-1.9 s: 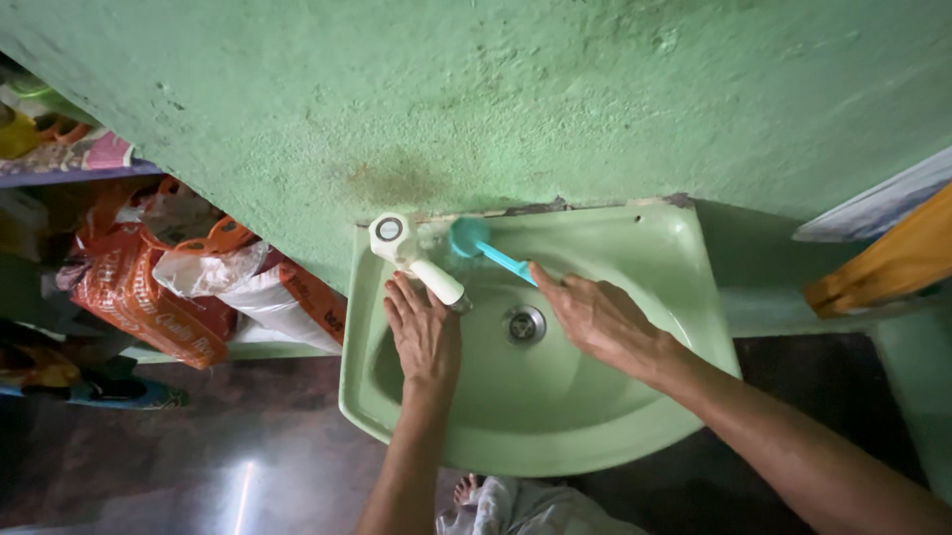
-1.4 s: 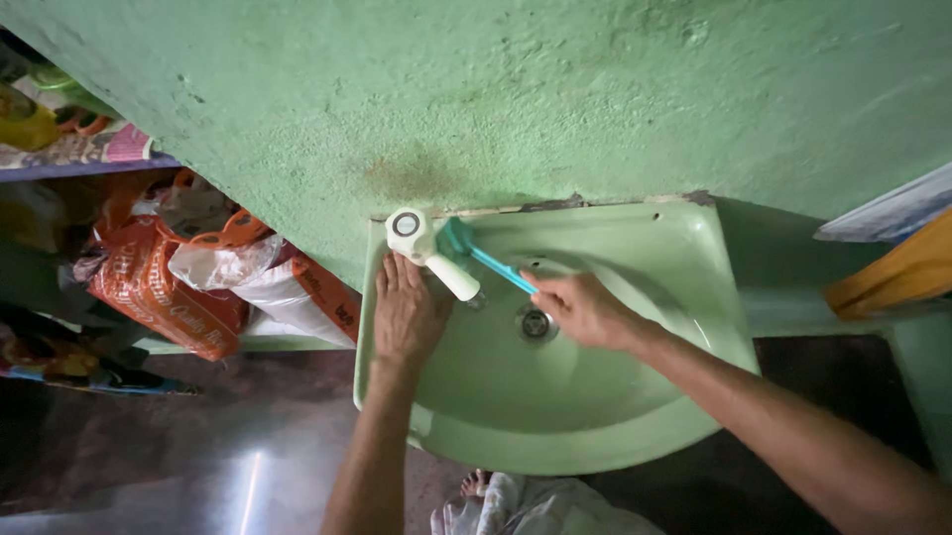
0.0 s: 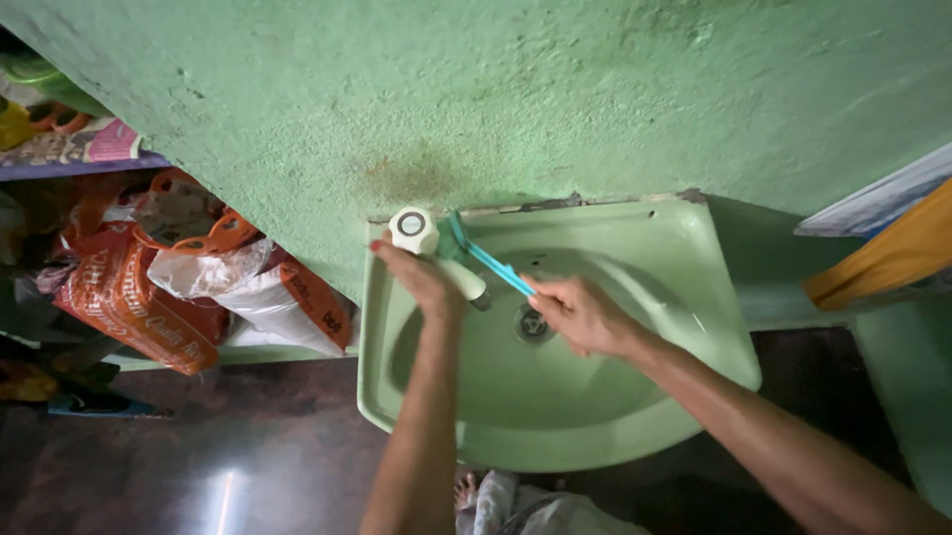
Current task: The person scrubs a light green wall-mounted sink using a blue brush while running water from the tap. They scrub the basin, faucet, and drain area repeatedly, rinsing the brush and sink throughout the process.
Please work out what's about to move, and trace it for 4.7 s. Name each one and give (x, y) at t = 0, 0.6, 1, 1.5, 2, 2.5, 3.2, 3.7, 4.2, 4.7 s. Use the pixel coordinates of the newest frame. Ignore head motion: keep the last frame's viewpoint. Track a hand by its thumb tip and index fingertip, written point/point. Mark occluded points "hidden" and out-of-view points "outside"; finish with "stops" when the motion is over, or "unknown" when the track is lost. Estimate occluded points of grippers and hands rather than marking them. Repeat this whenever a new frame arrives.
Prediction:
blue scrub brush: (497, 269) (500, 274) (496, 263) (498, 260) (499, 264) (509, 260) (519, 270) (502, 265) (507, 263) (563, 264)
left hand: (373, 248)/(409, 222) (412, 253)/(398, 232) (396, 223)/(405, 201) (456, 197)/(449, 214) (441, 268)/(384, 218) (454, 297)/(399, 239) (467, 319)/(427, 253) (414, 253)/(408, 221) (423, 213)/(422, 204) (401, 223)/(450, 224)
right hand: (534, 302)/(517, 275) (545, 324)/(527, 285) (537, 319)/(524, 274) (522, 293)/(511, 268) (537, 309)/(525, 274) (543, 298)/(531, 271) (562, 311)/(547, 280) (525, 296)/(536, 301) (578, 316)/(542, 274) (600, 343)/(593, 288)

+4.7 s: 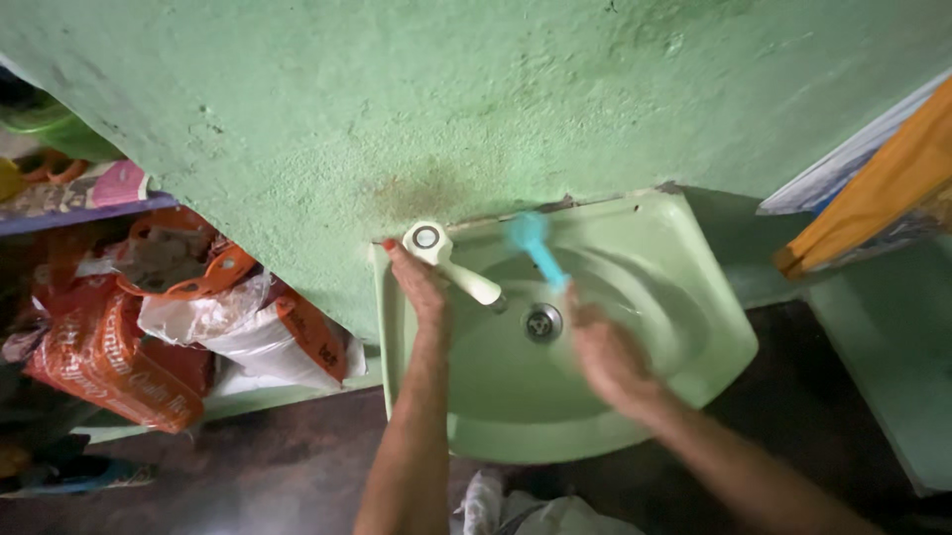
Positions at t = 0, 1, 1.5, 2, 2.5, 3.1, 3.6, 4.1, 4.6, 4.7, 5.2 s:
blue scrub brush: (547, 265) (507, 274) (536, 260) (581, 259) (629, 251) (596, 262) (630, 258) (704, 257) (704, 253) (699, 241) (692, 261)
left hand: (390, 242)/(436, 239) (466, 254)/(405, 246) (468, 256)/(405, 239) (465, 243)/(447, 233) (461, 252)/(436, 238) (456, 239)/(435, 227) (460, 260)/(419, 239) (469, 260)/(470, 257) (459, 254)/(465, 253) stops
right hand: (590, 334)/(577, 284) (555, 336)/(542, 286) (576, 325)/(569, 277) (600, 331)/(600, 275) (642, 311)/(645, 265) (632, 325)/(624, 276) (672, 325)/(660, 275) (739, 321)/(733, 275) (738, 311)/(735, 264) (732, 291)/(728, 247) (745, 318)/(729, 276)

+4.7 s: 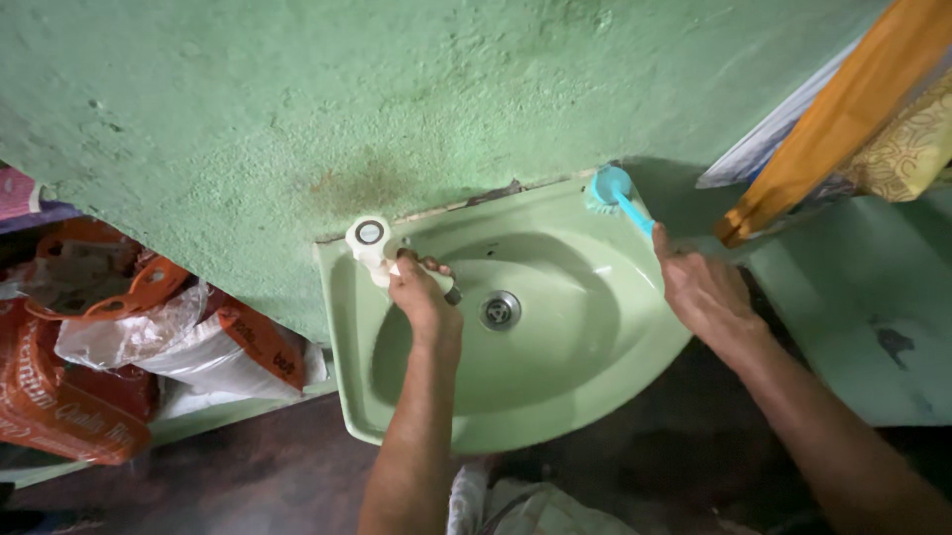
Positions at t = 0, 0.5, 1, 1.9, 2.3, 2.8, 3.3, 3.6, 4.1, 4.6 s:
blue scrub brush: (638, 218) (634, 239) (612, 244) (671, 282) (707, 324) (709, 354) (690, 366) (715, 335) (716, 335) (517, 439)
left hand: (406, 252)/(414, 251) (407, 255)/(415, 256) (405, 258)/(416, 260) (401, 254)/(413, 260) (400, 251)/(417, 261) (408, 251)/(419, 257) (416, 262)/(429, 267) (419, 264)/(431, 268) (431, 285)/(417, 298) (472, 290)/(455, 289)
right hand: (673, 264)/(665, 222) (687, 289)/(669, 249) (659, 292)/(640, 249) (721, 348)/(702, 291) (775, 385)/(741, 328) (768, 435)/(735, 360) (767, 454)/(730, 375) (765, 404)/(746, 337) (771, 408)/(749, 345) (621, 506)/(562, 442)

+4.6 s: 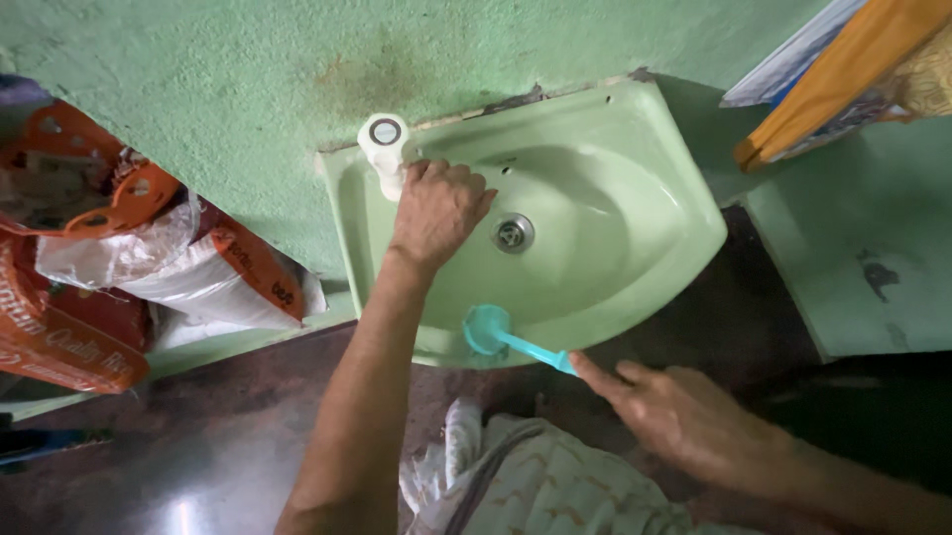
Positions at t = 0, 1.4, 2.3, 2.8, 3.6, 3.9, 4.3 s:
blue scrub brush: (535, 351) (413, 245) (367, 191) (367, 202) (411, 302) (560, 320) (674, 258)
left hand: (490, 198)/(472, 197) (340, 248)/(312, 217) (314, 216)/(305, 180) (300, 219)/(294, 172) (410, 354)/(353, 341) (520, 381)/(509, 330) (635, 315)/(648, 281)
right hand: (640, 411)/(583, 351) (485, 295)/(452, 251) (428, 251)/(397, 196) (430, 260)/(399, 207) (503, 348)/(457, 301) (644, 357)/(600, 315) (738, 294)/(706, 255)

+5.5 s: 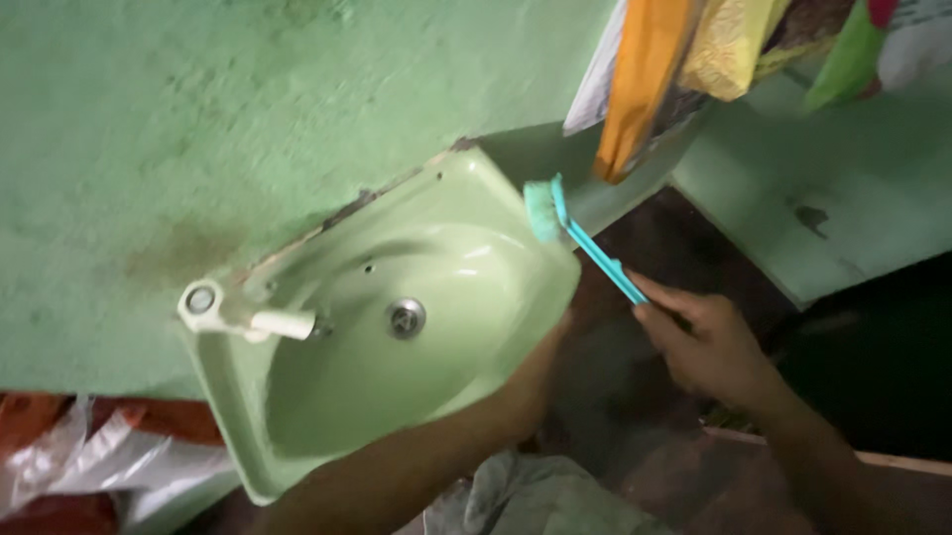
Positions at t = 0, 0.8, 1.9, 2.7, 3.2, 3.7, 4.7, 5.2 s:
blue scrub brush: (595, 253) (622, 281) (623, 302) (500, 283) (448, 356) (420, 387) (375, 354) (384, 353)
left hand: (560, 325)/(580, 317) (475, 196)/(456, 204) (532, 377)/(522, 375) (274, 431)/(241, 375) (286, 375)/(208, 337) (298, 389)/(235, 349) (166, 350)/(177, 308) (195, 289)/(214, 291)
right hand: (642, 316)/(625, 278) (657, 350)/(650, 317) (659, 385)/(657, 336) (525, 321)/(534, 324) (472, 385)/(485, 387) (466, 402)/(475, 396) (391, 400)/(395, 393) (396, 381)/(397, 391)

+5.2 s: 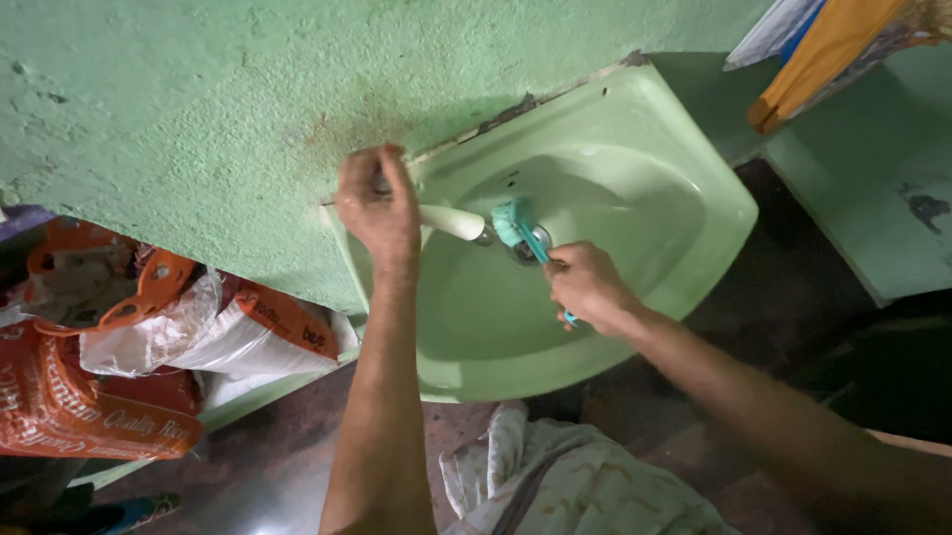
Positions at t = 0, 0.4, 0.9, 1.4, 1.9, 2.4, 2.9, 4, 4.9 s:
blue scrub brush: (537, 253) (538, 260) (540, 254) (493, 309) (497, 319) (572, 268) (554, 265) (569, 257) (553, 259)
left hand: (390, 148)/(399, 157) (437, 156)/(419, 180) (502, 206)/(477, 228) (501, 194)/(481, 222) (503, 192)/(483, 221) (499, 192)/(480, 216) (494, 193)/(478, 222) (486, 186)/(470, 218) (484, 186)/(469, 219)
right hand: (546, 281)/(544, 292) (550, 290)/(542, 296) (547, 280)/(541, 290) (530, 331)/(525, 325) (537, 342)/(529, 331) (585, 319)/(597, 326) (590, 289)/(598, 298) (617, 270)/(589, 250) (604, 271)/(578, 250)

